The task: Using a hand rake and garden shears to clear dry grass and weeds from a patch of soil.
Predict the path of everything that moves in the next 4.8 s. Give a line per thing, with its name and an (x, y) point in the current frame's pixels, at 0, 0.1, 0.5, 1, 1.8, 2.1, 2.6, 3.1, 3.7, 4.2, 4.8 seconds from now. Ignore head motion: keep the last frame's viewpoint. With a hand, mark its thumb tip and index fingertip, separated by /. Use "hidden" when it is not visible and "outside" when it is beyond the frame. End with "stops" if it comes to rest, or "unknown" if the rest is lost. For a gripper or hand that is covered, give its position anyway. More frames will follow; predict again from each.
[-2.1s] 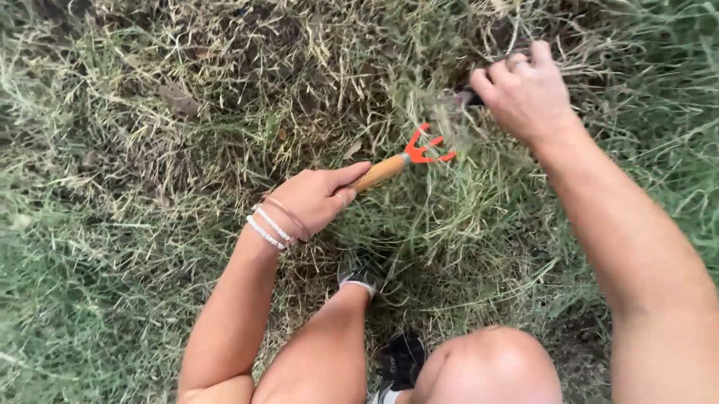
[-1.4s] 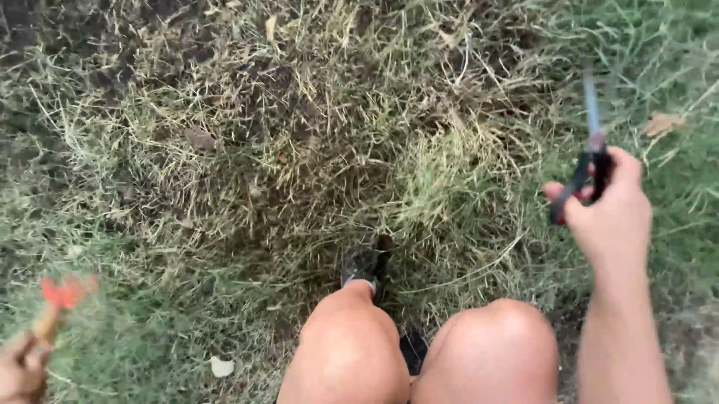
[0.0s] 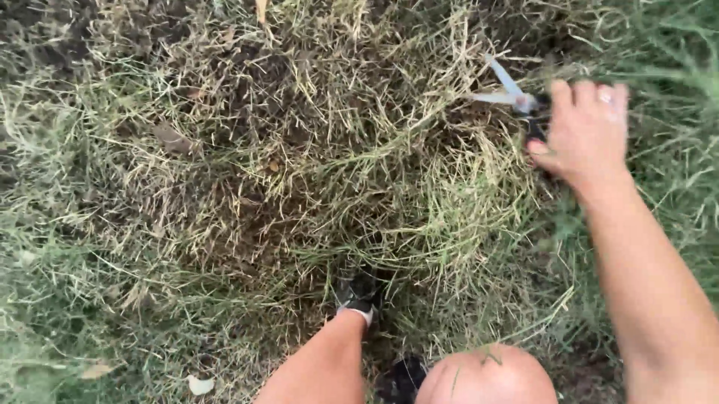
orange hand rake with wooden handle: (57, 350) (61, 348) (120, 239) (491, 88) (242, 253) (97, 264) (288, 163) (491, 68) (291, 235) (195, 208) (219, 178)
scissors with black and red handles: (528, 104) (495, 94) (548, 117) (537, 174) (520, 164) (499, 159) (430, 165) (451, 225) (583, 152) (494, 75) (531, 65)
bunch of cut green and dry grass: (461, 202) (461, 202) (461, 202) (461, 202) (345, 188) (307, 187) (322, 210) (322, 210) (327, 203) (313, 208) (313, 208)
right hand: (524, 140)/(558, 87) (524, 111)/(521, 78) (574, 154)/(566, 89) (558, 179)/(555, 182) (537, 195)/(538, 140) (511, 166)/(516, 142) (448, 163)/(442, 153) (452, 259)/(469, 219) (570, 200)/(611, 153) (519, 96)/(523, 69) (510, 89)/(534, 68)

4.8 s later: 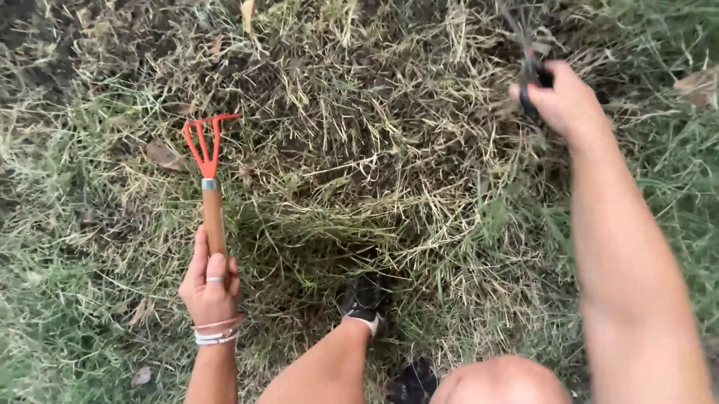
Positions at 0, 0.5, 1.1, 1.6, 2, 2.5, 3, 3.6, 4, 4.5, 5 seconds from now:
orange hand rake with wooden handle: (211, 200) (221, 200) (217, 204) (522, 153) (296, 300) outside outside outside (279, 395) outside (611, 250)
scissors with black and red handles: (531, 65) (533, 58) (546, 36) (648, 272) (628, 301) (595, 218) (591, 271) (598, 242) (514, 230) (446, 244) (461, 327)
bunch of cut green and dry grass: (309, 230) (309, 230) (309, 230) (309, 230) (269, 260) (131, 243) stops
left hand: (221, 255)/(202, 227) (229, 258)/(211, 229) (226, 260)/(207, 234) (502, 178)/(507, 148) (262, 342)/(291, 299) outside outside outside outside outside (503, 301)/(547, 261)
right hand: (509, 93)/(534, 67) (512, 96)/(541, 68) (541, 52)/(548, 23) (611, 312)/(621, 267) (633, 340)/(654, 299) (616, 247)/(618, 226) (564, 287)/(613, 263) (613, 277)/(628, 232) (532, 237)/(529, 228) (469, 247)/(465, 242) (488, 355)/(474, 328)

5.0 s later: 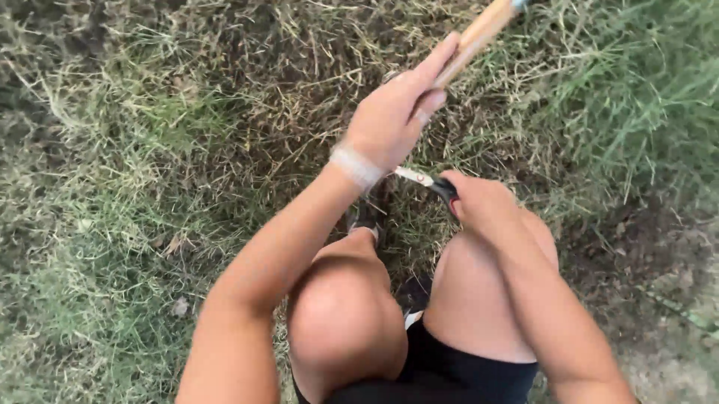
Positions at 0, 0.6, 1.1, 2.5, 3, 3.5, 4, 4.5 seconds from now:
orange hand rake with wooden handle: (492, 20) (145, 337) (160, 321) (236, 179) (243, 171) (246, 157) (247, 144) (264, 139)
scissors with black and red handles: (433, 183) (510, 135) (378, 78) (394, 77) (313, 52) outside outside (454, 20)
left hand: (437, 96)/(452, 39) (143, 355)/(148, 329) (182, 350)/(163, 341) (256, 215)/(243, 204) (263, 205)/(254, 195) (265, 191)/(253, 181) (263, 178)/(253, 169) (278, 177)/(268, 164)
right hand: (456, 201)/(443, 183) (523, 166)/(528, 123) (397, 103)/(395, 68) (402, 114)/(409, 71) (325, 50)/(323, 58) outside outside (439, 44)/(455, 31)

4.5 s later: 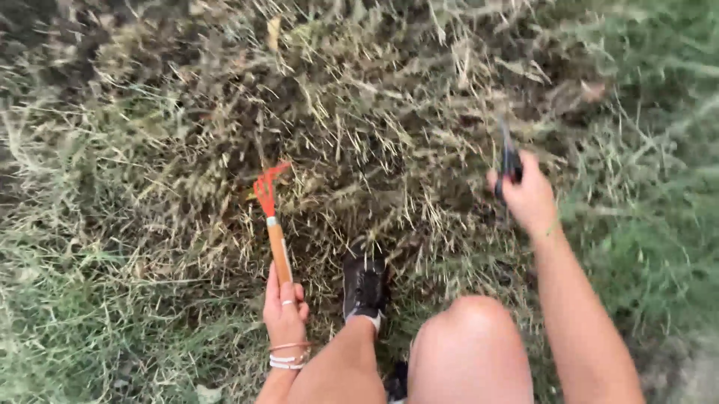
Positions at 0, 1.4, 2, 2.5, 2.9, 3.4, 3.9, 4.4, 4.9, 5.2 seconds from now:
orange hand rake with wooden handle: (275, 233) (581, 288) outside (636, 346) (682, 303) (656, 251) (656, 217) outside outside (629, 321)
scissors with black and red handles: (509, 155) (555, 382) outside (487, 376) (505, 356) (505, 386) (641, 367) (703, 342) outside outside
left hand: (288, 283)/(275, 261) (541, 300)/(583, 280) outside outside/(591, 322) outside/(576, 295) (609, 347)/(554, 256) (596, 302)/(575, 226) (637, 312)/(634, 256) (690, 347)/(698, 301) (601, 338)/(633, 320)
right hand: (491, 178)/(506, 162) outside/(575, 375) outside/(599, 379) (499, 397)/(502, 351) (524, 389)/(523, 353) outside/(522, 379) (617, 399)/(628, 358) (673, 358)/(693, 336) outside outside

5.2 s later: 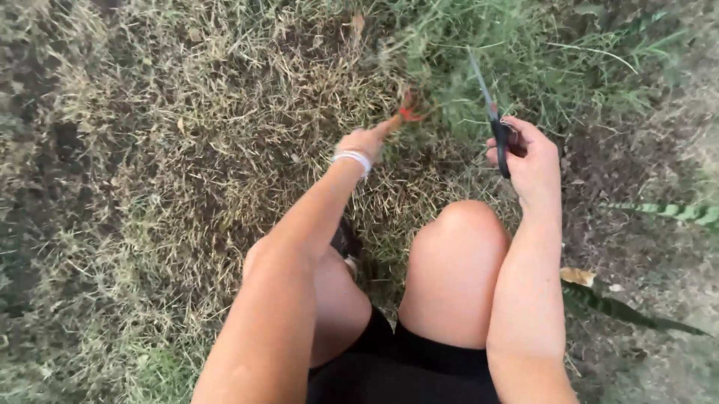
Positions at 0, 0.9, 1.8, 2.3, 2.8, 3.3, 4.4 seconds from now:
orange hand rake with wooden handle: (391, 123) (206, 85) (198, 57) (303, 23) (357, 7) (374, 16) (304, 10)
scissors with black and red handles: (495, 119) (405, 101) (382, 157) (484, 145) (496, 181) (486, 122) (467, 145)
left hand: (383, 145)/(399, 122) (223, 150)/(204, 123) (214, 125)/(203, 100) (300, 92)/(290, 60) (344, 83)/(335, 48) (357, 95)/(347, 61) (298, 94)/(289, 60)
right hand: (482, 152)/(501, 122) (423, 119)/(421, 87) (404, 168)/(397, 157) (471, 170)/(502, 142) (475, 201)/(507, 186) (488, 148)/(498, 128) (456, 152)/(490, 129)

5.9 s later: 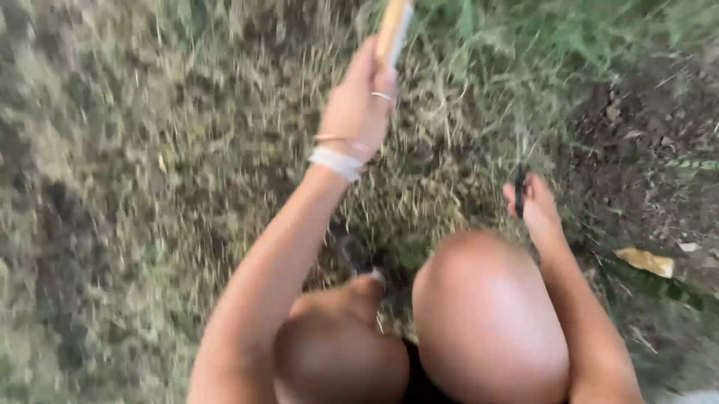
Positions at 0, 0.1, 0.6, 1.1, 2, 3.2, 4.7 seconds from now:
orange hand rake with wooden handle: (394, 25) (436, 30) (293, 197) (96, 309) (188, 187) (199, 204) (262, 212)
scissors with black and red handles: (520, 177) (522, 179) (553, 177) (486, 127) (444, 71) (411, 54) (540, 159)
clump of green grass clippings: (477, 39) (477, 39) (358, 103) hidden hidden hidden hidden
clump of green grass clippings: hidden hidden hidden hidden hidden (388, 58) (313, 128)
left hand: (384, 69)/(381, 41) (411, 91)/(413, 33) (275, 242)/(301, 186) (151, 353)/(138, 326) (196, 270)/(220, 224) (203, 286)/(225, 241) (247, 258)/(265, 211)
right hand: (505, 187)/(516, 192) (506, 197)/(524, 178) (535, 200)/(555, 182) (488, 166)/(511, 115) (446, 89)/(449, 26) (426, 75)/(420, 36) (549, 195)/(560, 155)

